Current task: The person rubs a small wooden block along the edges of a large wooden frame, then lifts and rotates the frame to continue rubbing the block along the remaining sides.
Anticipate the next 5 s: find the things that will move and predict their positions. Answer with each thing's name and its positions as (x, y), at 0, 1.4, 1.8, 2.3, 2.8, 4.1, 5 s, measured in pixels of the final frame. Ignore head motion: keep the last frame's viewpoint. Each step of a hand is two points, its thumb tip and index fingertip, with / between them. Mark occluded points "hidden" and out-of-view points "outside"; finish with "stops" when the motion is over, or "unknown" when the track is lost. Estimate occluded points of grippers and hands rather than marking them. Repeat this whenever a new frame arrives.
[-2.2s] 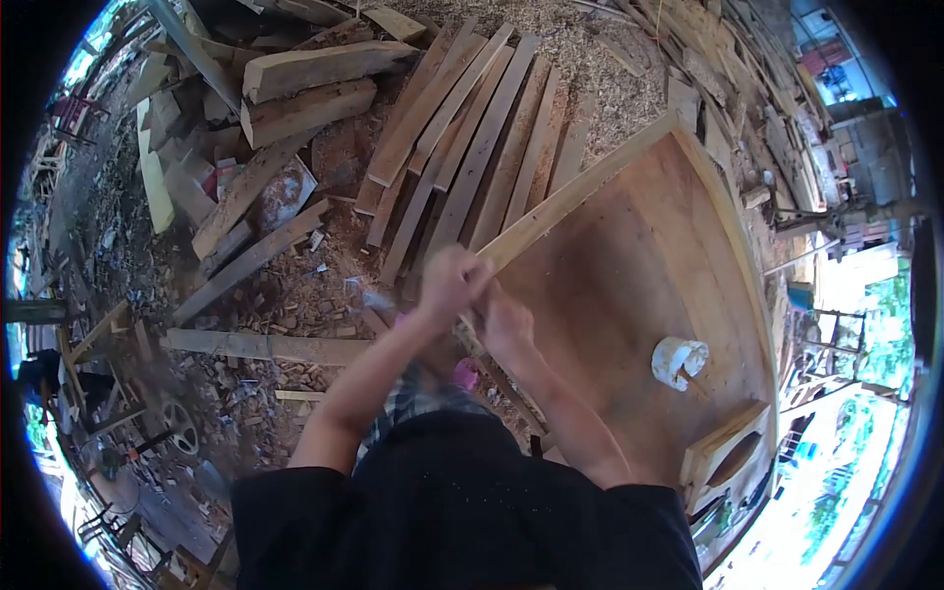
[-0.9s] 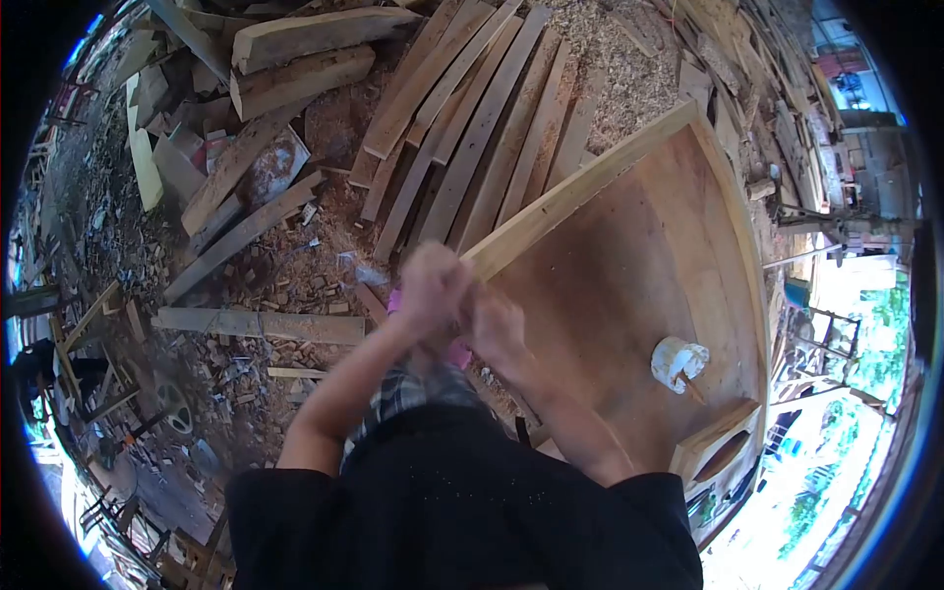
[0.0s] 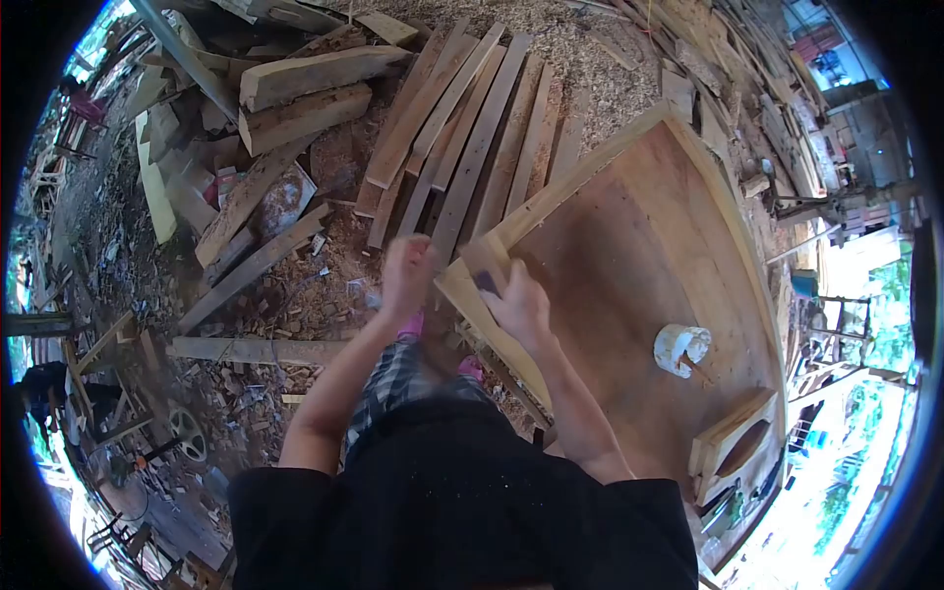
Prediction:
small wooden sanding block: (488, 265) (521, 334) (520, 331) (520, 334) (518, 327) (495, 218) (499, 213)
left hand: (433, 254)/(422, 242) (449, 273)/(438, 272) (450, 271)/(438, 263) (504, 252)/(482, 230) (469, 273)/(463, 252) (449, 302)/(449, 260) (451, 304)/(446, 261)
right hand: (484, 292)/(509, 274) (518, 356)/(541, 344) (519, 360)/(540, 344) (519, 358)/(540, 346) (515, 356)/(536, 345) (492, 237)/(515, 226) (494, 237)/(522, 221)

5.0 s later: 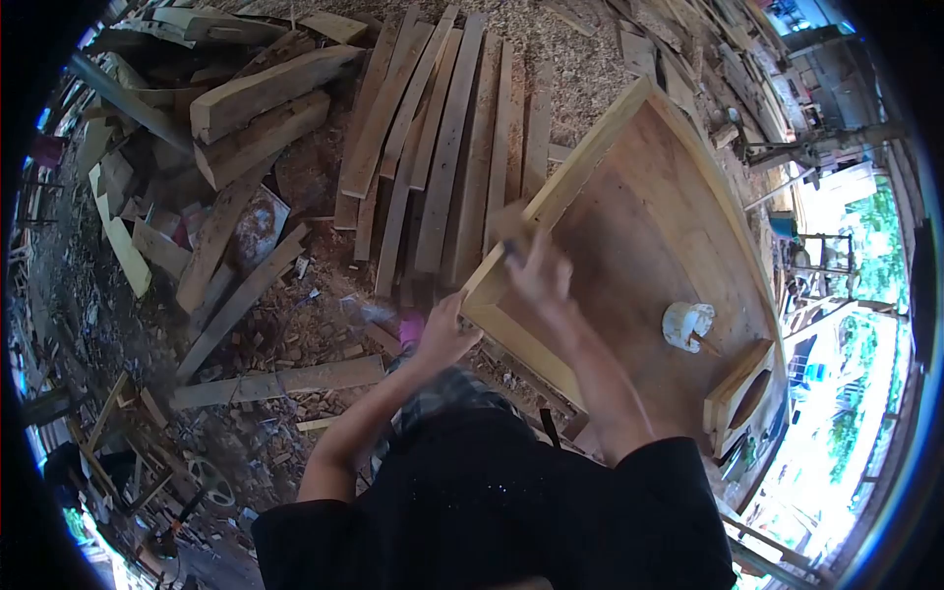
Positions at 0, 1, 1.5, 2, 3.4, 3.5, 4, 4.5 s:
small wooden sanding block: (512, 232) (553, 189) (553, 186) (498, 277) (505, 286) (505, 283) (498, 282) (510, 285)
left hand: (478, 333)/(464, 289) (494, 285)/(481, 266) (486, 289)/(481, 266) (431, 274)/(428, 272) (313, 221)/(310, 221) (315, 217)/(314, 213) (456, 105)/(455, 105) (626, 210)/(624, 214)
right hand: (511, 259)/(535, 237) (548, 212)/(571, 198) (553, 208)/(576, 197) (483, 295)/(512, 295) (476, 295)/(513, 303) (475, 291)/(510, 303) (482, 288)/(504, 305) (489, 284)/(505, 303)

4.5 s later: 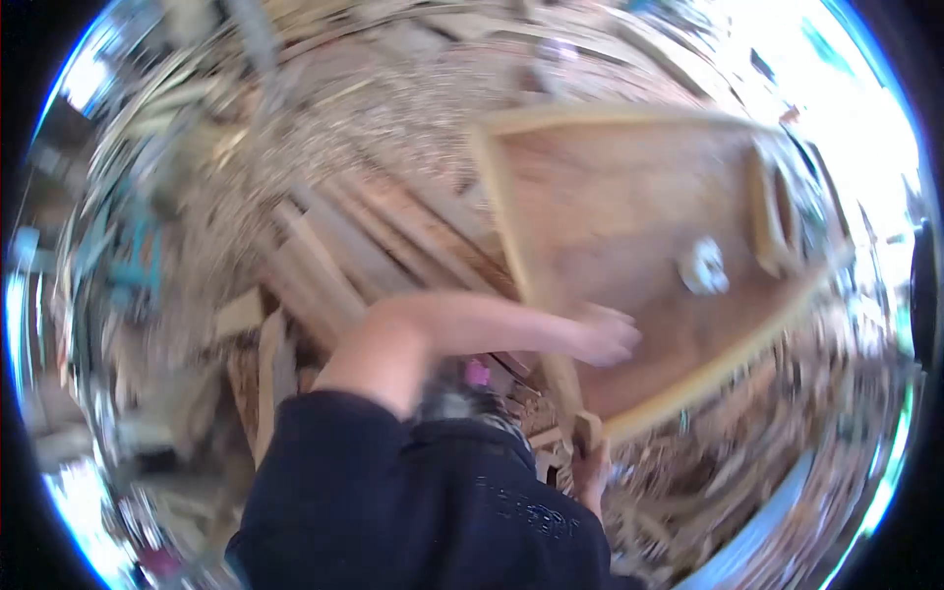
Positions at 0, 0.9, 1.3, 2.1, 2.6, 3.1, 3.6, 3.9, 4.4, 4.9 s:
small wooden sanding block: (587, 434) (599, 437) (591, 380) (596, 434) (593, 452) (585, 374) (569, 347) (579, 392) stops
left hand: (612, 363)/(611, 355) (554, 403)/(582, 382) (537, 378)/(571, 363) (524, 382)/(565, 360) (548, 425)/(580, 419) (532, 368)/(561, 346) (528, 375)/(552, 340) stops
right hand: (577, 448)/(595, 446) (584, 449)/(600, 454) (583, 406)/(597, 404) (583, 449)/(600, 451) (580, 464)/(597, 468) (576, 394)/(592, 390) (561, 360)/(581, 362) (567, 405)/(590, 404) (567, 407)/(588, 405) (570, 403)/(586, 393)

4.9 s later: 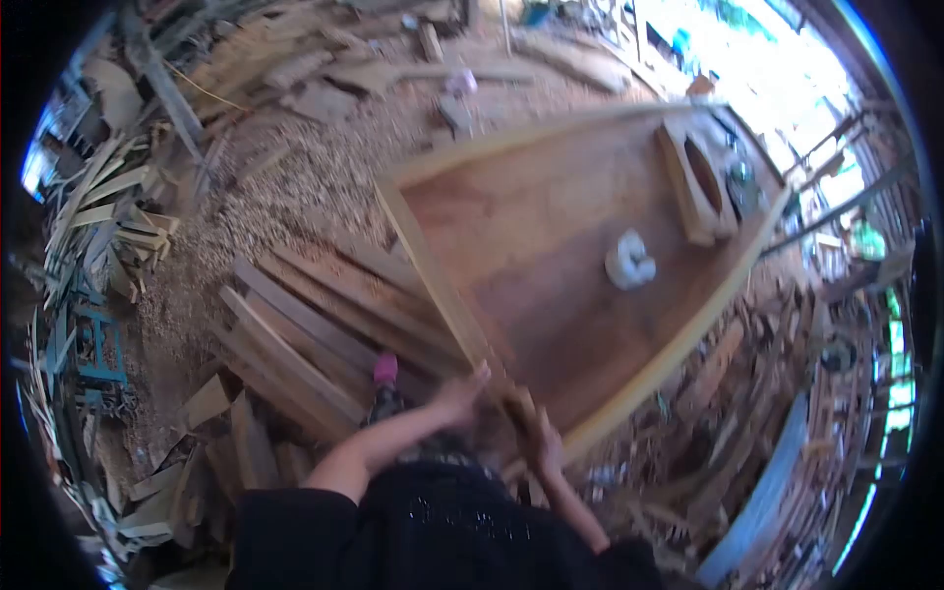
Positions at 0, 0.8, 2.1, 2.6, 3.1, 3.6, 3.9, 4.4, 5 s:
small wooden sanding block: (521, 413) (522, 383) (571, 431) (563, 450) (558, 472) (558, 466) (567, 455) (556, 468) (578, 433)
left hand: (470, 412)/(487, 372) (488, 415)/(502, 381) (507, 451)/(534, 441) (510, 460)/(543, 453) (513, 459)/(539, 454) (505, 460)/(538, 456) (551, 456)/(546, 453) (524, 469)/(526, 462) (501, 462)/(501, 457)
right hand: (521, 426)/(534, 412) (525, 407)/(534, 397) (560, 445)/(576, 445) (552, 464)/(570, 465) (547, 480)/(565, 480) (547, 476)/(565, 477) (553, 465)/(572, 468) (547, 473)/(564, 478) (564, 445)/(582, 446)

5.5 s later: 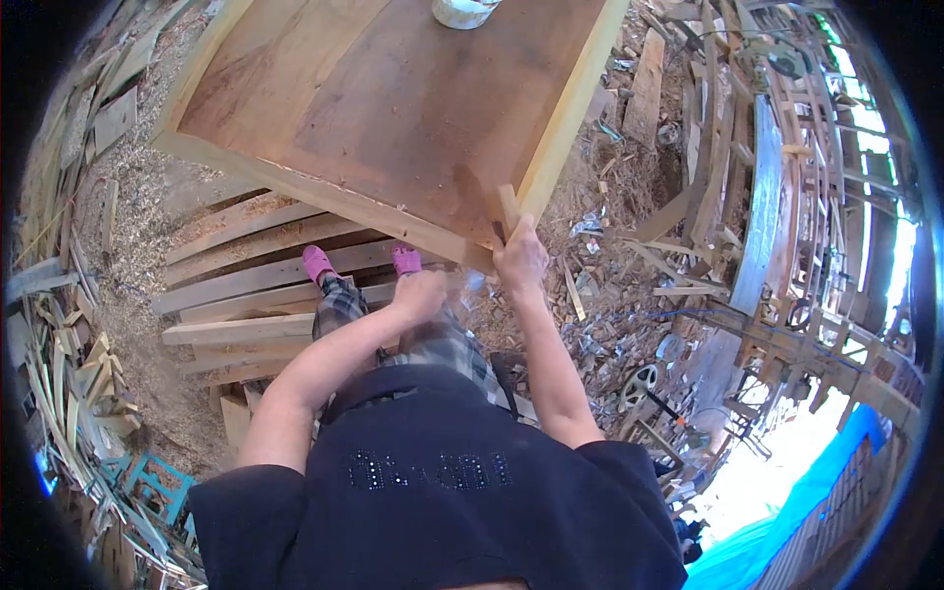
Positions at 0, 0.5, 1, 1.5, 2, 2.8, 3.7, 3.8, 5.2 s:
small wooden sanding block: (507, 211) (500, 248) (536, 248) (514, 261) (510, 248) (520, 302) (518, 259) (534, 210) (470, 254)
left hand: (442, 294)/(438, 288) (442, 299)/(441, 292) (455, 303)/(457, 295) (459, 284)/(473, 255) (450, 290)/(472, 258) (456, 288)/(480, 256) (463, 286)/(488, 262) (451, 285)/(477, 258) (355, 265)/(339, 215)
right hand: (497, 246)/(519, 235) (493, 273)/(518, 265) (525, 267)/(552, 260) (506, 279)/(529, 271) (501, 275)/(524, 266) (512, 323)/(534, 315) (509, 275)/(536, 267) (521, 228)/(546, 219) (482, 277)/(492, 255)

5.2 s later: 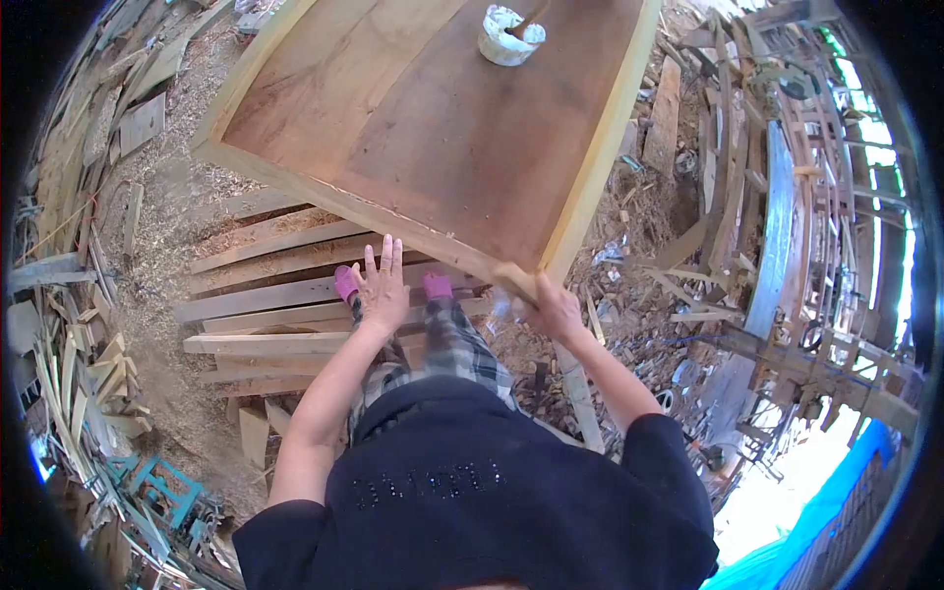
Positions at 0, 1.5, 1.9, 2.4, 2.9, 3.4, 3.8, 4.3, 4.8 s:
small wooden sanding block: (516, 282) (464, 258) (419, 220) (359, 195) (513, 274) (426, 227) (408, 232) (502, 274) (390, 204)
left hand: (407, 288)/(395, 240) (404, 304)/(389, 275) (415, 305)/(400, 277) (409, 312)/(396, 289) (417, 306)/(402, 287) (410, 316)/(397, 295) (410, 313)/(398, 292) (397, 304)/(391, 296) (412, 272)/(408, 264)
right hand: (527, 303)/(536, 283) (478, 275)/(486, 258) (433, 238)/(443, 219) (382, 207)/(383, 195) (515, 290)/(529, 272) (451, 247)/(448, 221) (428, 250)/(426, 229) (505, 289)/(516, 272) (408, 223)/(415, 204)

